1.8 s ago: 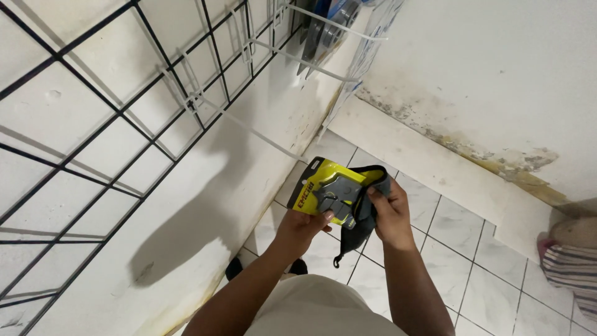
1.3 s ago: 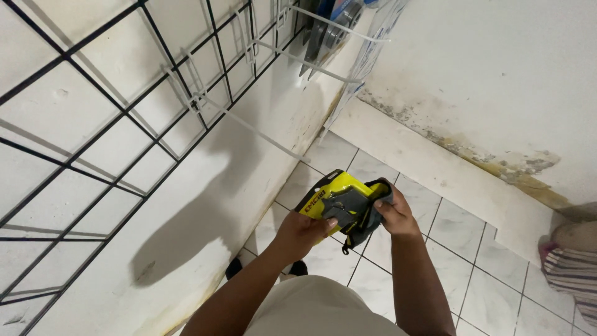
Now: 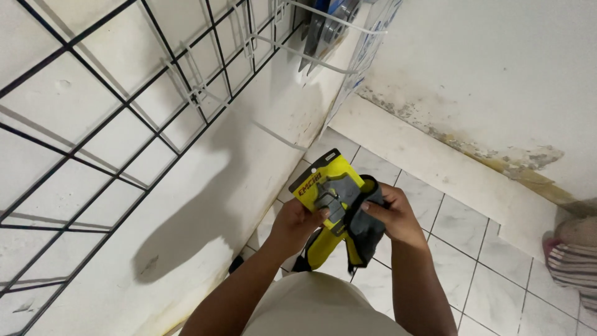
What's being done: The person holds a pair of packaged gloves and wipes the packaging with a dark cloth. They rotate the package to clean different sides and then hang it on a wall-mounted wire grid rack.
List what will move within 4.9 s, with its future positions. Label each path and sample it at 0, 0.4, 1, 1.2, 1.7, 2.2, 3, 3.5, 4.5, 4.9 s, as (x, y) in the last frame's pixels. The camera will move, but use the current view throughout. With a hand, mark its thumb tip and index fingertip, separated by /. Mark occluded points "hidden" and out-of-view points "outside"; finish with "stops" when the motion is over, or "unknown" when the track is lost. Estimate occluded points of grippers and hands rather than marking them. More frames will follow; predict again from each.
yellow and black blister package: (331, 192) (331, 191) (342, 200) (342, 197) (340, 196) (336, 190) (333, 201) (332, 207) (320, 206) (329, 219)
dark grey and yellow cloth: (365, 225) (365, 213) (375, 211) (364, 220) (367, 210) (361, 210) (356, 216) (360, 214) (351, 213) (360, 215)
left hand: (327, 214)/(326, 213) (328, 213)/(325, 211) (337, 219)/(337, 217) (334, 215)/(338, 213) (340, 220)/(342, 220) (315, 202)/(325, 210) (307, 197)/(329, 193) (301, 204)/(324, 205) (285, 185)/(316, 203) (322, 199)/(329, 211)
right hand: (363, 205)/(360, 200) (370, 197)/(365, 202) (381, 206)/(378, 204) (368, 215)/(377, 193) (365, 214)/(368, 194) (365, 207)/(361, 184) (348, 213)/(348, 196) (358, 211)/(351, 192) (362, 197)/(354, 202) (377, 190)/(369, 210)

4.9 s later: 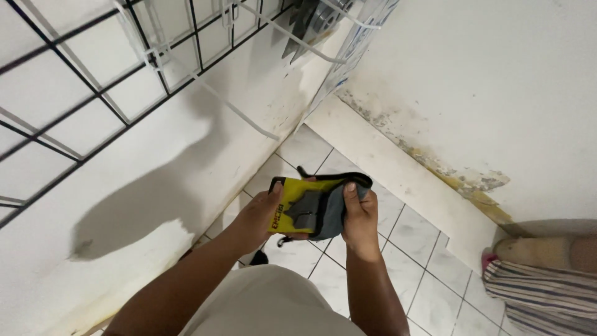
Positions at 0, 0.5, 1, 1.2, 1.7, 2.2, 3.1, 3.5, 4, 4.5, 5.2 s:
yellow and black blister package: (302, 208) (299, 184) (295, 178) (297, 178) (286, 166) (294, 158) (285, 156) (286, 153) (291, 157) (287, 156) (282, 163)
dark grey and yellow cloth: (335, 206) (322, 235) (346, 275) (342, 274) (330, 203) (302, 173) (303, 180) (303, 181) (292, 192) (298, 186) (298, 189)
left hand: (297, 187)/(303, 201) (259, 167)/(290, 159) (252, 151)/(293, 146) (258, 147)/(298, 147) (248, 155)/(284, 142) (258, 151)/(292, 159) (240, 136)/(280, 147) (239, 135)/(278, 130) (250, 146)/(285, 153) (249, 149)/(276, 150) (249, 152)/(287, 145)
right hand: (353, 182)/(344, 202) (341, 221)/(330, 221) (382, 274)/(366, 266) (363, 267)/(352, 265) (344, 234)/(353, 196) (282, 191)/(295, 157) (302, 202)/(292, 172) (300, 206)/(302, 171) (279, 221)/(279, 189) (272, 221)/(277, 186) (291, 212)/(303, 173)

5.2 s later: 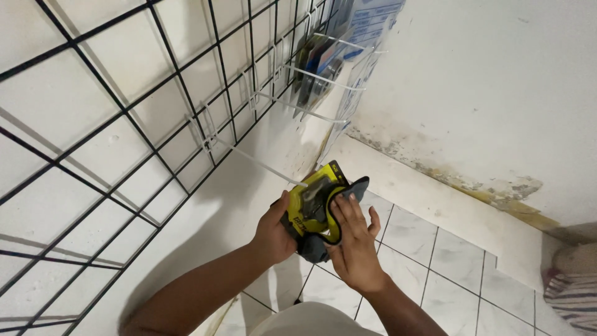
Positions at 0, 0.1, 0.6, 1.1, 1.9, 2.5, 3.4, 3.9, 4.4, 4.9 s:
dark grey and yellow cloth: (331, 220) (332, 225) (335, 219) (334, 227) (335, 222) (340, 231) (341, 223) stops
left hand: (288, 193)/(317, 183) (290, 195)/(318, 193) (289, 197)/(316, 188) (290, 197)/(319, 187) (288, 189)/(317, 189) (289, 193)/(315, 194) stops
right hand: (328, 241)/(334, 205) (335, 236)/(340, 201) (335, 229)/(345, 195) (334, 236)/(343, 201) (340, 226)/(341, 198) (345, 220)/(338, 202) (350, 216)/(346, 194) (346, 221)/(343, 201) stops

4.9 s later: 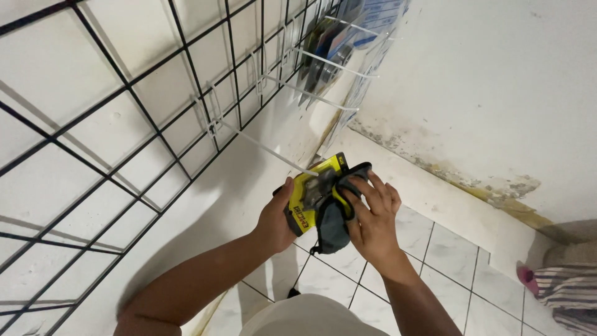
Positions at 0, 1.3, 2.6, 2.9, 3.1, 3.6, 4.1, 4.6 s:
yellow and black blister package: (313, 191) (313, 183) (311, 182) (318, 183) (332, 192) (316, 188) (318, 186) (326, 210)
dark grey and yellow cloth: (338, 211) (332, 218) (331, 214) (342, 210) (356, 214) (333, 206) (334, 206) (351, 215)
left hand: (285, 183)/(311, 181) (278, 169)/(309, 168) (276, 175)/(306, 169) (290, 185)/(313, 172) (306, 205)/(319, 168) (312, 194)/(307, 166) (319, 193)/(318, 170) (326, 217)/(330, 198)
right hand: (348, 208)/(340, 191) (337, 218)/(341, 191) (327, 226)/(334, 194) (345, 203)/(350, 178) (359, 195)/(365, 176) (336, 221)/(337, 191) (339, 211)/(339, 182) (347, 193)/(347, 190)

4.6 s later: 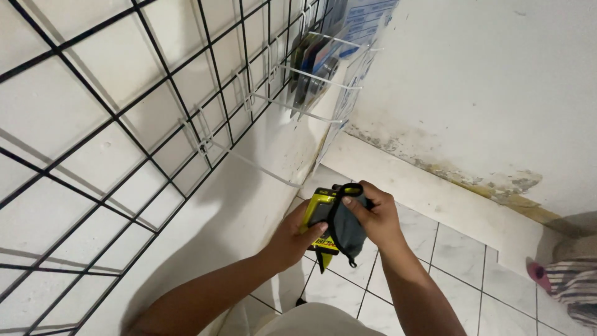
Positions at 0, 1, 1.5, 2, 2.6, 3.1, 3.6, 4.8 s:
yellow and black blister package: (324, 219) (320, 212) (320, 207) (323, 209) (316, 205) stops
dark grey and yellow cloth: (348, 223) (341, 230) (339, 229) (339, 233) (327, 246) (326, 238) (326, 237) (342, 238)
left hand: (324, 226)/(327, 207) (316, 217)/(319, 200) (311, 212)/(313, 198) (314, 214)/(315, 201) (311, 206)/(313, 196) (316, 215)/(321, 201) (315, 216)/(319, 203) (313, 214)/(316, 200)
right hand: (343, 201)/(343, 199) (350, 192)/(347, 200) (348, 201)/(346, 210) (345, 200)/(345, 207) (324, 223)/(330, 208) (329, 206)/(333, 196) (327, 210)/(331, 198) (336, 219)/(334, 200)

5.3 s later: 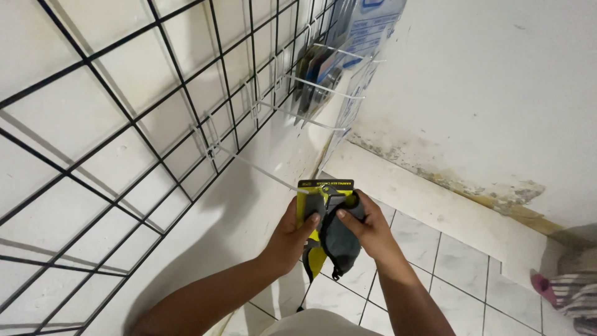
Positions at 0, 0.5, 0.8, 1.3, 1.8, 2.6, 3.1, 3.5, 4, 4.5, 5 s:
yellow and black blister package: (323, 207) (326, 208) (325, 210) (327, 214) (326, 216) (322, 232) (322, 232) (323, 236) (327, 225) (326, 226) (327, 232)
dark grey and yellow cloth: (343, 237) (338, 235) (342, 235) (343, 239) (345, 237) (344, 236) (344, 234) (341, 234) (357, 233) stops
left hand: (316, 219)/(317, 198) (321, 217)/(326, 207) (322, 220)/(324, 206) (327, 229)/(326, 209) (320, 226)/(323, 209) (318, 239)/(326, 218) (319, 239)/(327, 217) (317, 239)/(328, 219) (320, 228)/(326, 215) (320, 229)/(326, 216) (322, 233)/(326, 223)
right hand: (339, 214)/(338, 201) (337, 208)/(339, 196) (352, 203)/(344, 201) (338, 211)/(342, 202) (342, 209)/(342, 209) (332, 218)/(337, 209) (335, 218)/(336, 208) (329, 226)/(334, 214) (356, 209)/(357, 211) (354, 207)/(359, 211) (349, 216)/(352, 215)

